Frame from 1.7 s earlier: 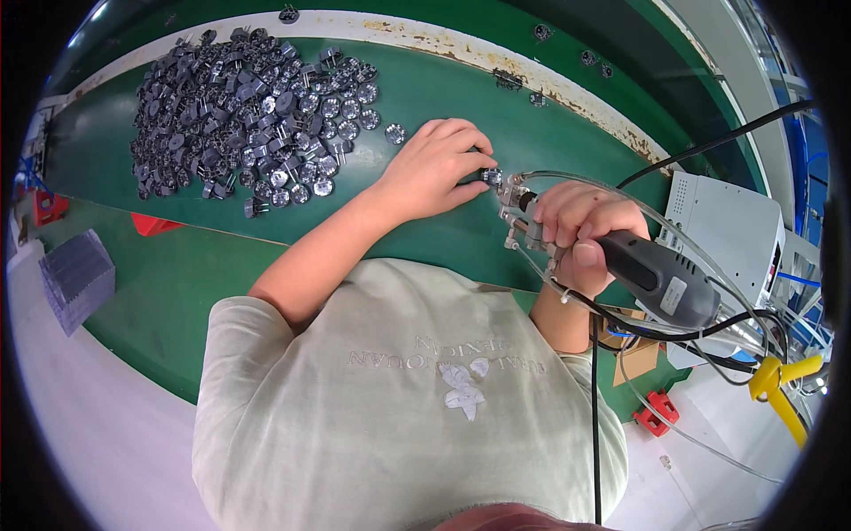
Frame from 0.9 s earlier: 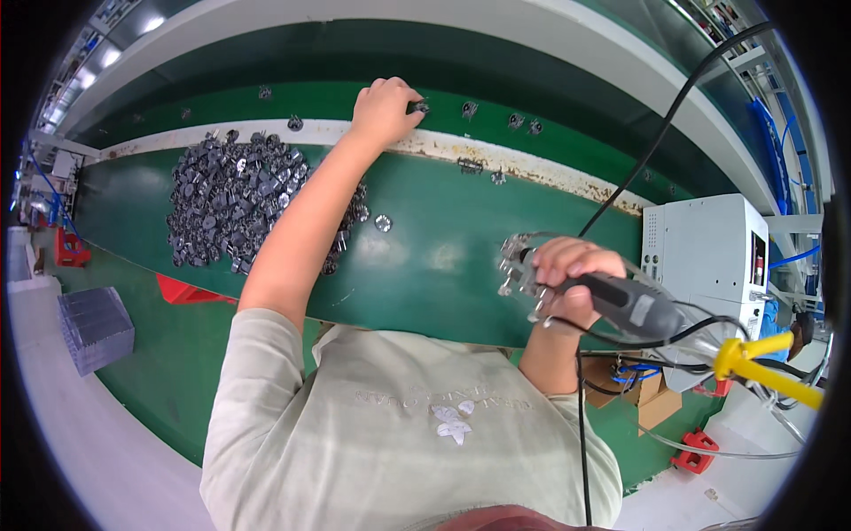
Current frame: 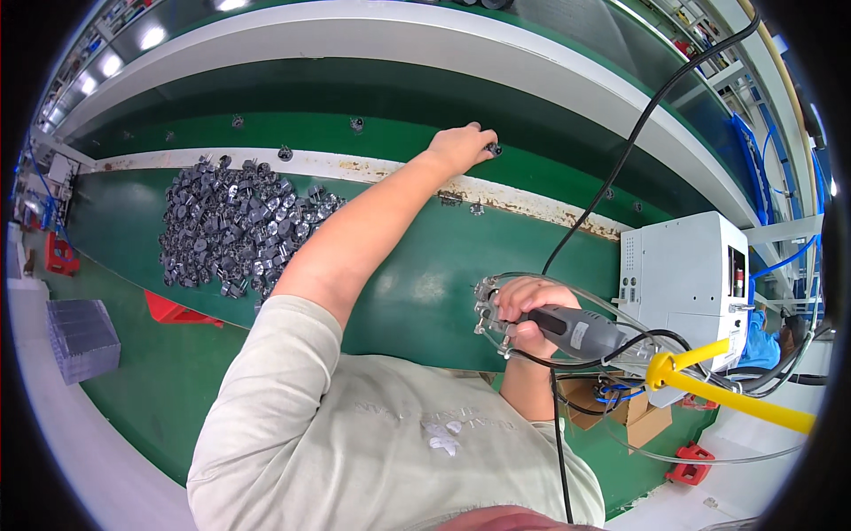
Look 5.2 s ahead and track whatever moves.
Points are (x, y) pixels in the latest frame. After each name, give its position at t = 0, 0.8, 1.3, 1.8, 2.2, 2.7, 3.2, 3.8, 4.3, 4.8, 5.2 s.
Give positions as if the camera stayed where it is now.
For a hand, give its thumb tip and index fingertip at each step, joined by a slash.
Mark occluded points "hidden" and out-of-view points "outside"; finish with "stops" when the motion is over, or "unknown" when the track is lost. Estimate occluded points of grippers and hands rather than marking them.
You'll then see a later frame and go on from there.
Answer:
gray electric screwdriver: (558, 325) (565, 320) (551, 318) (550, 314) (542, 306) (556, 327) (545, 319) (543, 318) (539, 317) (528, 309) (579, 318)
round black plug insert: (493, 149) (428, 268) (441, 275) (439, 274) (437, 277) (433, 280) (432, 279) (431, 277) (430, 277) (438, 278) (424, 158)
left hand: (491, 155)/(491, 144) (438, 284)/(444, 261) (444, 291)/(451, 274) (445, 290)/(450, 274) (446, 291)/(450, 276) (445, 290)/(450, 276) (445, 291)/(451, 277) (446, 290)/(451, 277) (445, 292)/(451, 278) (444, 292)/(449, 280) (425, 159)/(422, 141)
right hand: (508, 332)/(529, 304) (530, 328)/(540, 305) (517, 317)/(525, 296) (518, 313)/(525, 294) (488, 296)/(506, 288) (529, 334)/(529, 309) (513, 322)/(515, 304) (510, 319)/(514, 302) (502, 320)/(509, 304) (471, 312)/(490, 298) (522, 317)/(563, 290)

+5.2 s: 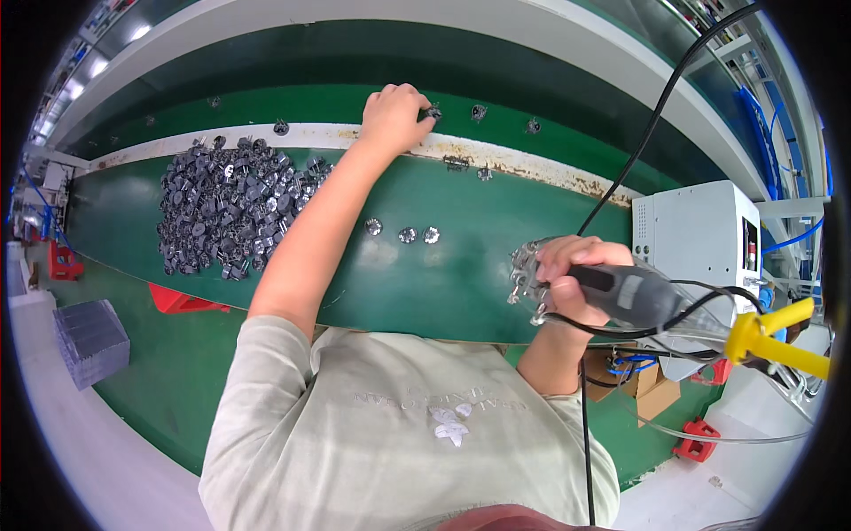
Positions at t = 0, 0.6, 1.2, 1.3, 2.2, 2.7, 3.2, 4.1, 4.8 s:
gray electric screwdriver: (604, 287) (603, 285) (591, 297) (591, 295) (575, 268) (572, 264) (557, 248) (567, 274) (545, 267)
round black plug insert: (432, 114) (267, 100) stops
round black plug insert: (532, 126) (522, 120) (456, 238) (456, 239) (464, 243) stops
left hand: (431, 124)/(426, 106) (524, 137)/(520, 116) (452, 251)/(474, 227) (455, 256)/(476, 226) (448, 252)/(457, 233) (457, 255)/(461, 237) stops
right hand: (543, 285)/(586, 256) (543, 276)/(577, 261) (546, 294)/(563, 273) (542, 289)/(566, 271) (533, 263)/(559, 245) (530, 260)/(553, 241) (498, 238)/(524, 231) (522, 274)/(540, 258) (471, 264)/(497, 252)

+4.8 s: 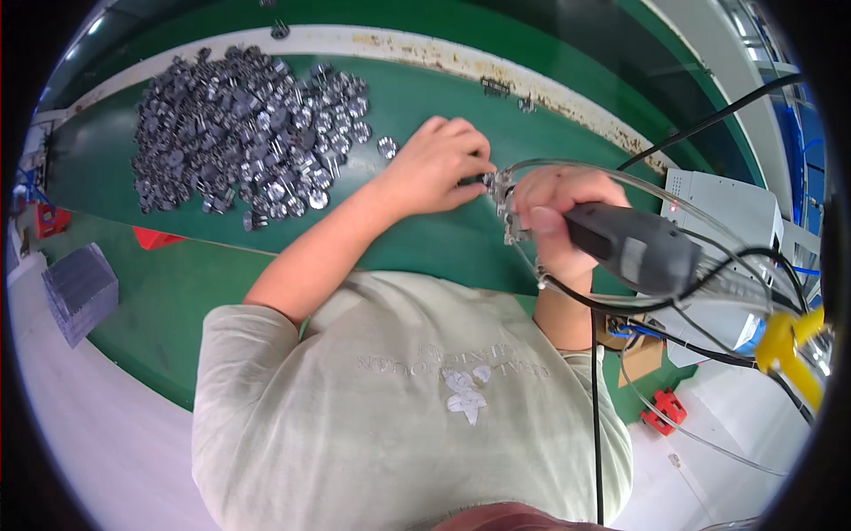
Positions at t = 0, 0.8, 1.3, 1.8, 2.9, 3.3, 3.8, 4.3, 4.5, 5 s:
gray electric screwdriver: (609, 236) (666, 282) (658, 277) (679, 301) (653, 302) (647, 305) (648, 279) (635, 262) (634, 266) (644, 282)
round black plug insert: hidden (462, 158) (499, 184) (530, 208) hidden hidden (490, 187) stops
round black plug insert: (488, 181) (252, 8) stops
left hand: (477, 189)/(488, 174) (470, 152)/(483, 117) (489, 200)/(516, 168) (513, 214)/(525, 197) (490, 196)/(496, 190) (491, 197)/(494, 192) (480, 200)/(489, 176) stops
right hand: (520, 214)/(554, 206) (625, 270)/(641, 244) (614, 269)/(633, 244) (656, 305)/(669, 274) (631, 330)/(647, 275) (617, 337)/(633, 275) (622, 289)/(627, 248) (602, 262)/(606, 226) (601, 271)/(608, 231) (619, 295)/(629, 252)

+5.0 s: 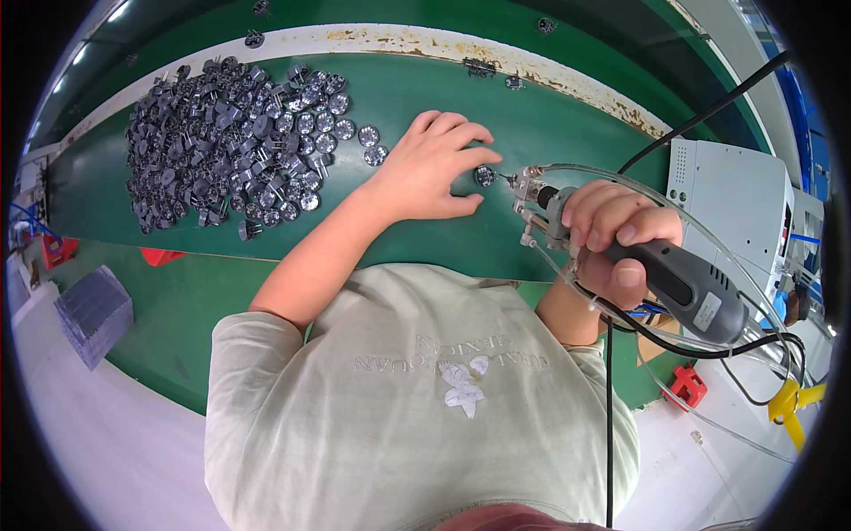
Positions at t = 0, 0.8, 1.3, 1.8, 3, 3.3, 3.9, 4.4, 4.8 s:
gray electric screwdriver: (649, 268) (635, 253) (626, 251) (657, 279) (619, 262) (596, 241) (657, 258) (673, 263) (646, 251)
round black plug insert: (484, 175) (480, 175) (480, 175) (480, 177) (464, 184) (468, 191) outside stops
round black plug insert: (545, 24) (545, 24) (545, 24) (545, 24) (545, 24) (545, 24) (521, 103) (502, 162) (489, 179)
left hand: (475, 190)/(485, 161) (472, 186)/(479, 166) (474, 187)/(479, 168) (472, 184)/(479, 164) (471, 185)/(479, 168) (472, 186)/(478, 169) (410, 1)/outside (494, 165)/(481, 142) (475, 186)/(480, 164)
right hand: (621, 284)/(631, 235) (594, 256)/(602, 216) (576, 243)/(588, 216) (590, 266)/(615, 240) (549, 253)/(573, 232) (499, 227)/(530, 214) (610, 261)/(625, 221) (627, 255)/(642, 226) (590, 236)/(606, 214)

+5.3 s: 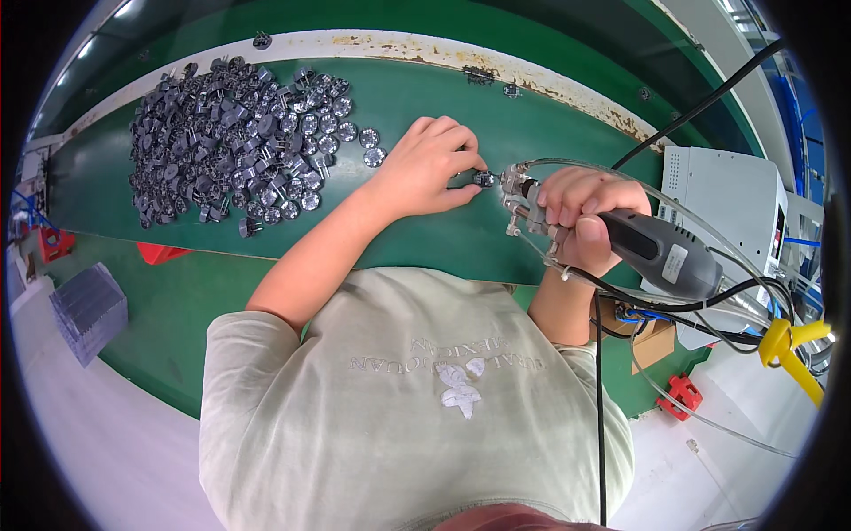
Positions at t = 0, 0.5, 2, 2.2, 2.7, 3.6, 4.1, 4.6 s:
gray electric screwdriver: (630, 239) (613, 228) (581, 238) (673, 289) (653, 263) (635, 239) (623, 231) (595, 217)
round black plug insert: (452, 169) (452, 169) (452, 169) (452, 169) (452, 169) (470, 175) stops
round black plug insert: (484, 179) (484, 184) (486, 183) (489, 178) (190, 20) stops
left hand: (472, 189)/(477, 170) (472, 189)/(478, 170) (470, 189)/(479, 173) (473, 174)/(480, 155) (443, 103)/(473, 73) (461, 189)/(469, 166) stops
right hand: (584, 222)/(588, 205) (541, 209)/(572, 201) (499, 224)/(533, 208) (624, 293)/(636, 252) (603, 256)/(619, 227) (589, 237)/(588, 206) (564, 222)/(578, 199) (516, 197)/(552, 188)

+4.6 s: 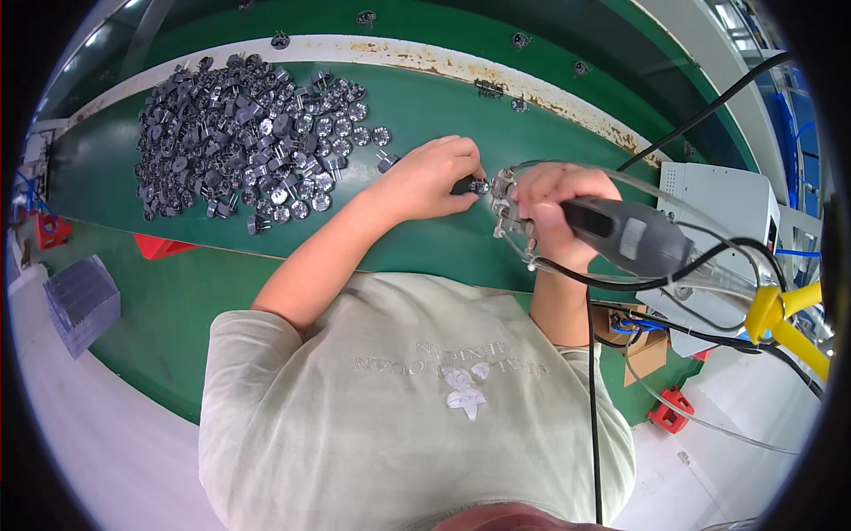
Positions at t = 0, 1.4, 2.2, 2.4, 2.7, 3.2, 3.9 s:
gray electric screwdriver: (598, 224) (607, 248) (630, 264) (624, 258) (618, 247) (635, 249) (636, 263)
round black plug insert: (479, 186) (468, 183) (434, 64) (422, 28) outside stops
round black plug insert: (520, 40) (520, 40) (520, 40) outside (461, 27) (451, 81) (436, 163)
round black plug insert: (581, 66) (581, 66) (581, 66) (581, 66) (508, 13) (509, 151) (449, 134)
left hand: (470, 199)/(477, 179) (468, 197)/(479, 178) (446, 31)/(439, 2) (445, 45)/(443, 18) (489, 43)/(499, 26) (493, 152)/(503, 138) (289, 50)/(290, 43)
right hand: (527, 204)/(560, 197) (533, 226)/(557, 219) (582, 259)/(600, 229) (582, 252)/(598, 227) (578, 249)/(589, 220) (603, 247)/(611, 223) (596, 260)/(608, 231)

